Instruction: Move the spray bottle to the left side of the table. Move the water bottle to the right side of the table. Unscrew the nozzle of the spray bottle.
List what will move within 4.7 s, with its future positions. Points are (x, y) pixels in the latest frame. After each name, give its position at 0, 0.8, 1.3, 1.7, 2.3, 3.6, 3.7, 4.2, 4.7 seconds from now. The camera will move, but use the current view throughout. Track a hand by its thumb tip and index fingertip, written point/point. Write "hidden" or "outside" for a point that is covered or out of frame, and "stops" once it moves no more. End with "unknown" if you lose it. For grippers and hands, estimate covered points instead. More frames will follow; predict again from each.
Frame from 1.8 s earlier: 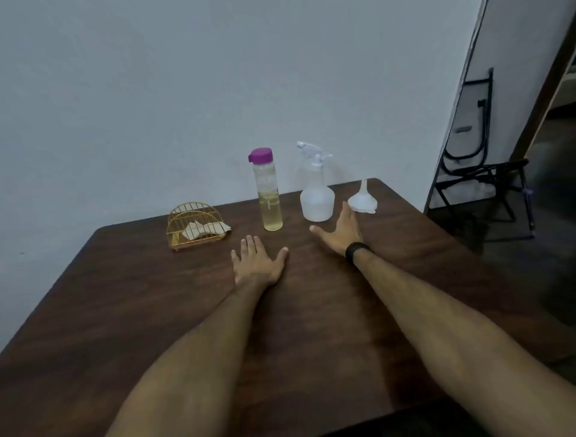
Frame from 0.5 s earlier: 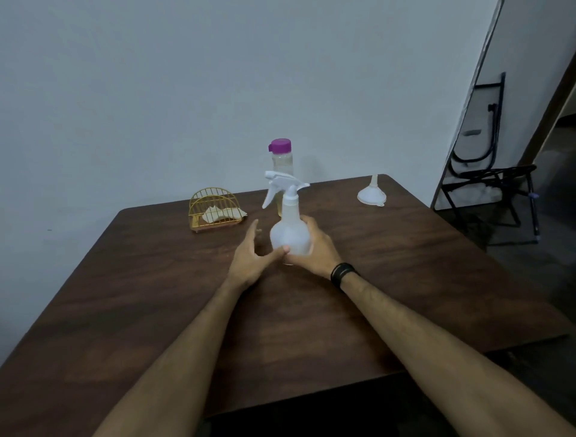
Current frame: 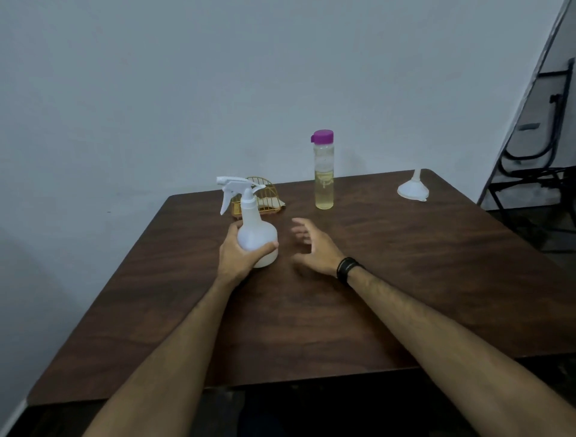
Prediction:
white translucent spray bottle: (256, 236) (269, 229) (270, 234) (272, 237) (280, 238) stops
white spray nozzle with tube: (239, 187) (256, 181) (257, 183) (258, 184) (270, 187) (274, 186) (272, 186) (284, 189) (285, 188)
tall clear water bottle: (324, 176) (323, 172) (332, 196) (339, 207) stops
purple bottle cap: (323, 137) (322, 137) (331, 155) (339, 163) stops
left hand: (276, 244)/(248, 223) (283, 250)/(259, 223) (286, 257)/(262, 228) (287, 260)/(262, 229) (282, 276)/(277, 237) (269, 189)/(278, 194) (250, 185)/(279, 193) (284, 201)/(281, 198) (278, 199)/(288, 202)
right hand: (291, 260)/(295, 221) (310, 194)/(326, 187) (317, 222)/(331, 211) (321, 234)/(348, 213) (261, 250)/(286, 211) (266, 248)/(284, 220) stops

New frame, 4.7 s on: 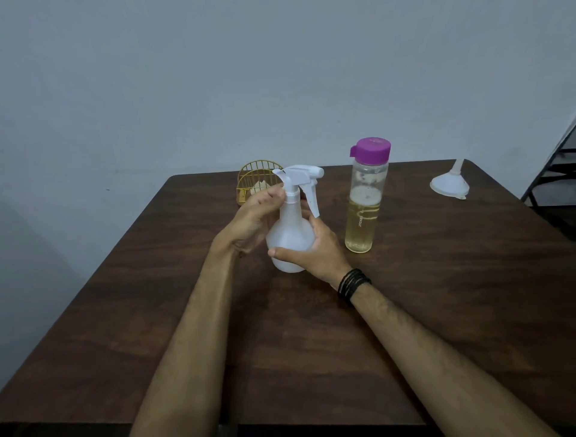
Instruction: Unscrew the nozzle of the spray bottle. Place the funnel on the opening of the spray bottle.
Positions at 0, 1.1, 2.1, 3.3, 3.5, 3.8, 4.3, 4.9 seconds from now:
white spray nozzle with tube: (300, 178) (298, 169) (84, 44) (221, 234) stops
left hand: (290, 192)/(302, 194) (297, 189)/(290, 183) (110, 64)/(113, 80) (218, 223)/(198, 221) (252, 250)/(230, 229) (282, 280)/(250, 259) (386, 315)/(363, 273) (447, 259)/(423, 227)
right hand: (269, 250)/(291, 215) (271, 250)/(292, 215) (271, 255)/(293, 214) (271, 253)/(300, 214) (271, 254)/(309, 211) (296, 291)/(312, 249) (416, 287)/(424, 253) (437, 219)/(472, 199)

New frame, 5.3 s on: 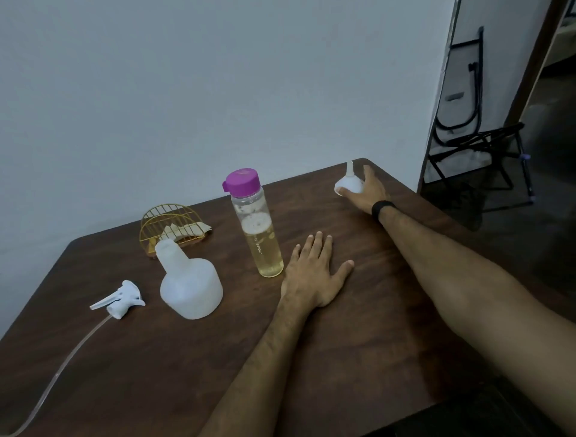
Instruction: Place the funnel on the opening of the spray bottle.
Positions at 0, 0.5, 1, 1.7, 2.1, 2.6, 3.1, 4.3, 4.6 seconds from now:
white plastic funnel: (349, 183) (343, 199) (345, 231) (268, 290) (165, 260) (116, 209) (123, 210) (126, 230) (116, 235)
left hand: (348, 260)/(327, 233) (348, 259)/(327, 233) (347, 277)/(304, 229) (303, 311)/(244, 255) (194, 269)/(164, 232) (144, 216)/(120, 186) (149, 215)/(127, 188) (162, 229)/(110, 182) (233, 205)/(195, 164)
right hand: (336, 190)/(365, 168) (334, 214)/(348, 193) (351, 220)/(357, 209) (285, 267)/(262, 273) (218, 308)/(211, 299) (208, 305)/(210, 282) (208, 304)/(217, 273) (196, 286)/(206, 254) (245, 246)/(287, 216)

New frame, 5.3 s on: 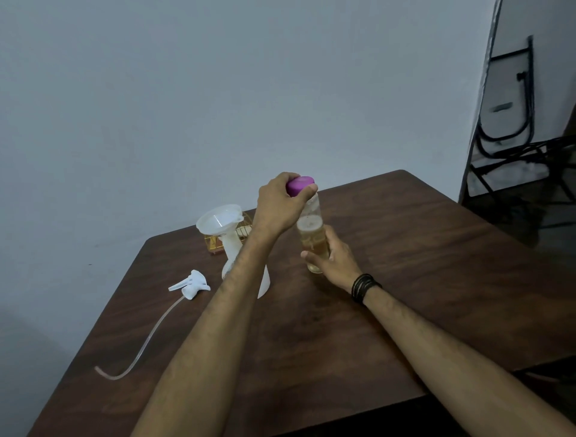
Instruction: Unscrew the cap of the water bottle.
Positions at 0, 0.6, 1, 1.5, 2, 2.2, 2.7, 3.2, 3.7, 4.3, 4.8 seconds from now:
purple bottle cap: (301, 186) (307, 186) (308, 185) (306, 186) (307, 188) (305, 185) (305, 183) (305, 177) (296, 271) (197, 320) (186, 322)
left hand: (313, 185)/(300, 180) (331, 186)/(296, 165) (325, 191)/(308, 166) (322, 199)/(319, 160) (308, 207)/(322, 164) (324, 199)/(314, 170) (325, 185)/(304, 153) (318, 181)/(308, 171) (312, 270)/(299, 255) (212, 318)/(193, 310) (239, 268)/(204, 252)

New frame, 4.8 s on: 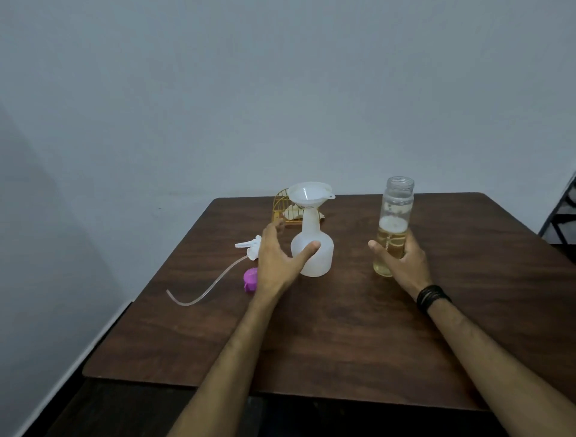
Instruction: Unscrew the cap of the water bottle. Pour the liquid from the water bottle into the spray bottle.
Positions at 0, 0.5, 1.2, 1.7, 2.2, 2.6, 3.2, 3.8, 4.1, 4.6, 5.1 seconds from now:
white translucent spray bottle: (311, 248) (333, 252) (344, 251) stops
tall clear water bottle: (393, 225) (399, 227) (399, 229) (388, 221) (393, 198) (395, 193) (398, 186) (401, 183) (401, 184) (404, 181) (405, 181)
white plastic funnel: (310, 194) (310, 194) (341, 195) (340, 194) (337, 193) (337, 193) (339, 192) stops
left hand: (317, 243)/(284, 220) (346, 233)/(331, 228) (357, 208)/(329, 182) (353, 202)/(329, 183) stops
right hand: (370, 243)/(385, 230) (376, 244)/(395, 230) (376, 245)/(394, 231) (372, 245)/(388, 225) (395, 230)/(403, 205) (408, 218)/(413, 189) (417, 207)/(416, 177) (423, 200)/(419, 170) (422, 198)/(418, 171) (425, 196)/(422, 170) (425, 194)/(425, 170)

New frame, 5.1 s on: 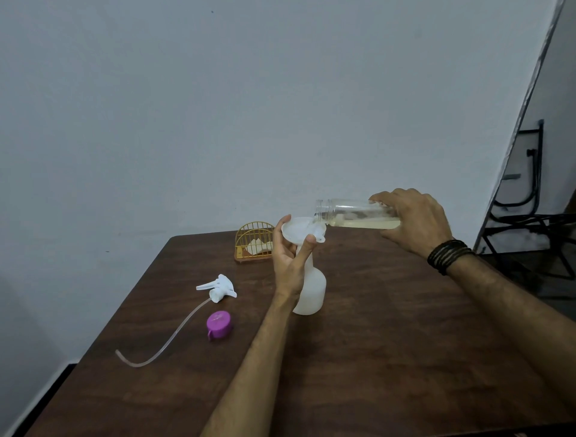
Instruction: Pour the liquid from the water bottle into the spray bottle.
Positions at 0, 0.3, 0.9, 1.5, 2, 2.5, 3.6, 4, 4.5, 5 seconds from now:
right hand: (378, 225)/(375, 203) (381, 224)/(377, 201) (382, 224)/(378, 200) (384, 225)/(378, 199) (383, 224)/(377, 197) (385, 221)/(378, 195) (385, 220)/(378, 195) (389, 219)/(377, 193) stops

